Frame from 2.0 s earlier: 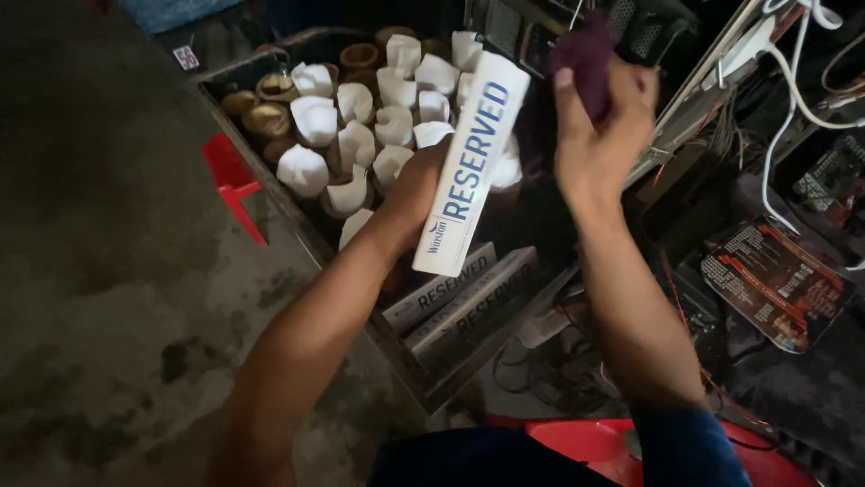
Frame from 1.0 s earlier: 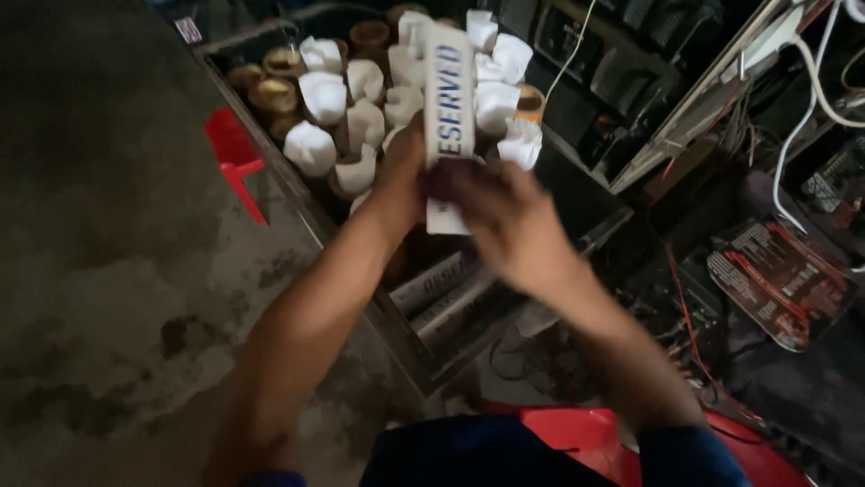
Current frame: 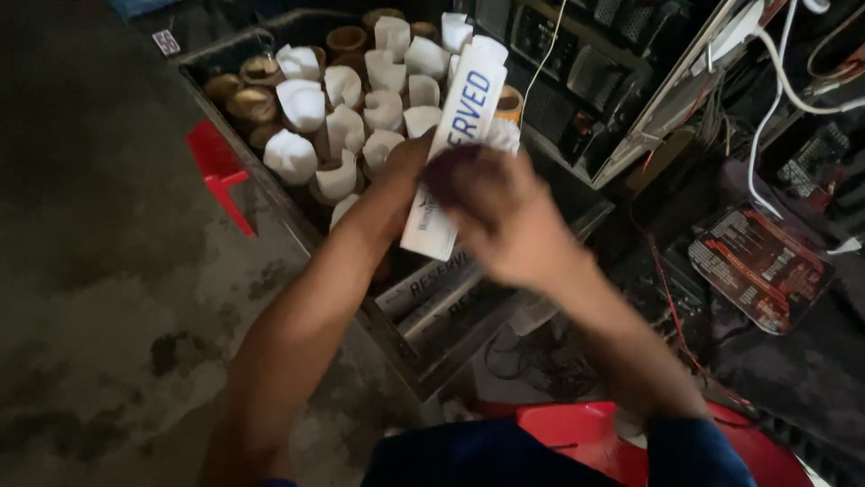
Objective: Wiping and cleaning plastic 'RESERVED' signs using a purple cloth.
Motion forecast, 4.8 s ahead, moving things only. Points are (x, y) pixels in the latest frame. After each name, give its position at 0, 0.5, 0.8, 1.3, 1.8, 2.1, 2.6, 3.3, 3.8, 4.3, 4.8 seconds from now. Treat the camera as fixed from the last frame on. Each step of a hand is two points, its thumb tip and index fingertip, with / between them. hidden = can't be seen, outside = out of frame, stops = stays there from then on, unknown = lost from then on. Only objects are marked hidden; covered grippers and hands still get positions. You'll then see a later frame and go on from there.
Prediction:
white plastic RESERVED sign: (456, 147) (457, 148) (470, 165) (465, 152) (470, 141) (490, 135) (502, 123) (501, 130) (490, 120) (444, 114) (468, 112)
purple cloth: (461, 176) (426, 235) (503, 78) (493, 56) (507, 117) (524, 110) (520, 153) (560, 94) (510, 161) (468, 201) (463, 168)
left hand: (455, 134)/(482, 148) (458, 136)/(474, 147) (466, 136)/(489, 153) (449, 121)/(471, 141) (459, 125)/(468, 144) (482, 120)/(494, 134) (494, 119)/(486, 128) (509, 110)/(509, 118) (497, 115)/(495, 133) (446, 75)/(471, 92) (440, 78)/(460, 104)
right hand: (451, 236)/(450, 200) (451, 243)/(443, 215) (487, 126)/(496, 100) (470, 100)/(481, 73) (497, 114)/(483, 119) (506, 113)/(500, 119) (503, 158)/(504, 158) (575, 74)/(556, 69) (521, 140)/(506, 133) (479, 197)/(462, 183) (486, 147)/(468, 134)

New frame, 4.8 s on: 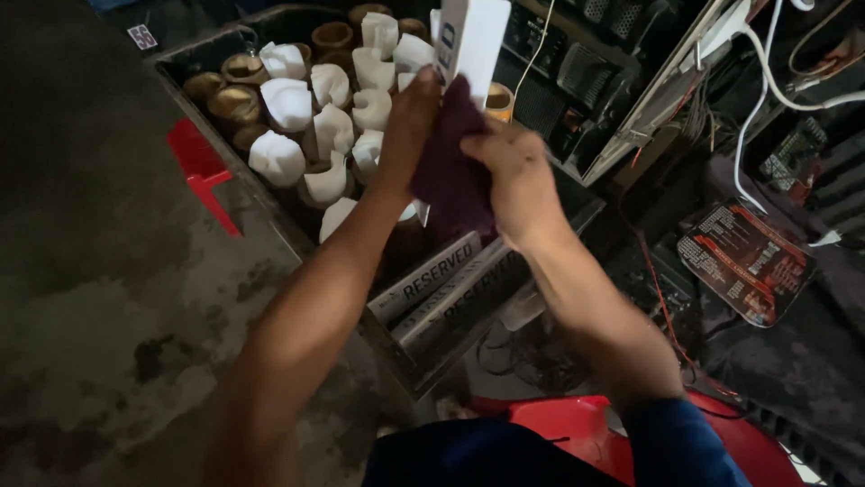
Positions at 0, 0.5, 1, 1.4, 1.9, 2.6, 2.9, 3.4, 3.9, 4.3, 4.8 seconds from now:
white plastic RESERVED sign: (456, 103) (463, 110) (424, 87) (418, 95) (409, 98) (400, 95) (389, 98) (381, 99) (388, 100) (373, 104) (377, 104)
purple cloth: (453, 162) (464, 127) (435, 192) (417, 175) (409, 115) (405, 99) (451, 218) (425, 230) (400, 146) (420, 219) (387, 140)
left hand: (427, 68)/(448, 95) (445, 77)/(466, 82) (378, 49)/(433, 72) (386, 65)/(443, 69) (393, 98)/(426, 81) (399, 92)/(435, 78) (366, 79)/(416, 83) (365, 89)/(416, 100) (342, 105)/(406, 113) (339, 95)/(406, 98) (331, 98)/(389, 102)
right hand: (476, 140)/(457, 126) (482, 142)/(481, 125) (454, 217)/(437, 177) (433, 212)/(424, 160) (407, 186)/(407, 115) (397, 168)/(401, 95) (439, 272)/(437, 216) (427, 280)/(420, 225) (389, 219)/(394, 149) (410, 271)/(410, 218) (389, 211)/(391, 143)

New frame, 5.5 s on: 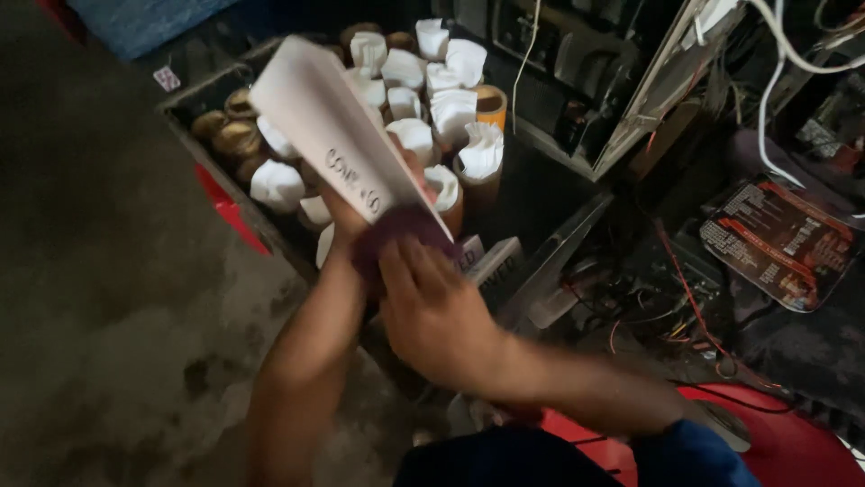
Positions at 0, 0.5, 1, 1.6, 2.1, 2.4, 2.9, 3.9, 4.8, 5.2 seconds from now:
white plastic RESERVED sign: (354, 149) (365, 142) (380, 126) (414, 111) (392, 125) (408, 132) (422, 141) (418, 139) (431, 161) (419, 137)
purple cloth: (401, 239) (382, 198) (348, 89) (423, 184) (410, 243) (481, 211) (433, 157) (441, 203) (441, 148) (452, 217)
left hand: (319, 147)/(381, 139) (355, 154)/(393, 148) (377, 124)/(399, 127) (383, 104)/(404, 116) (383, 118)/(383, 117) (368, 115)/(402, 119) (386, 117)/(416, 139) (372, 117)/(408, 128) (402, 134)/(420, 146) (380, 118)/(411, 127)
right hand: (390, 293)/(391, 241) (386, 253)/(382, 188) (376, 153)/(368, 90) (440, 181)/(429, 151) (440, 240)/(412, 214) (499, 231)/(469, 208) (430, 168)/(439, 132) (421, 206)/(441, 181) (413, 130)/(435, 118) (427, 216)/(431, 197)

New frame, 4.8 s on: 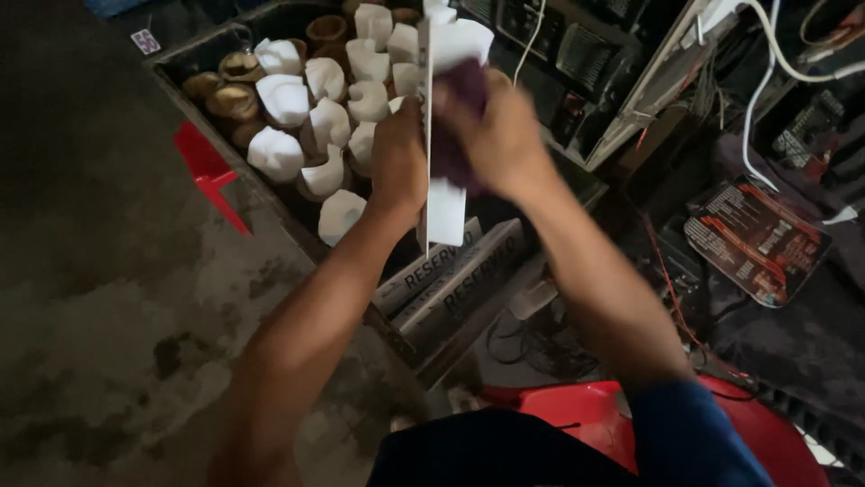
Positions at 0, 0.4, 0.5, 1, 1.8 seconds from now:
white plastic RESERVED sign: (443, 135) (434, 108) (431, 117) (411, 112) (416, 116)
purple cloth: (461, 119) (466, 192) (466, 202) (460, 159) (466, 206)
left hand: (417, 104)/(433, 119) (397, 84)/(426, 98) (400, 76)/(437, 95) (355, 74)/(428, 74) (375, 79)/(427, 97)
right hand: (436, 96)/(457, 88) (442, 188)/(445, 171) (446, 185)/(440, 182) (440, 163)/(449, 149) (440, 205)/(440, 191)

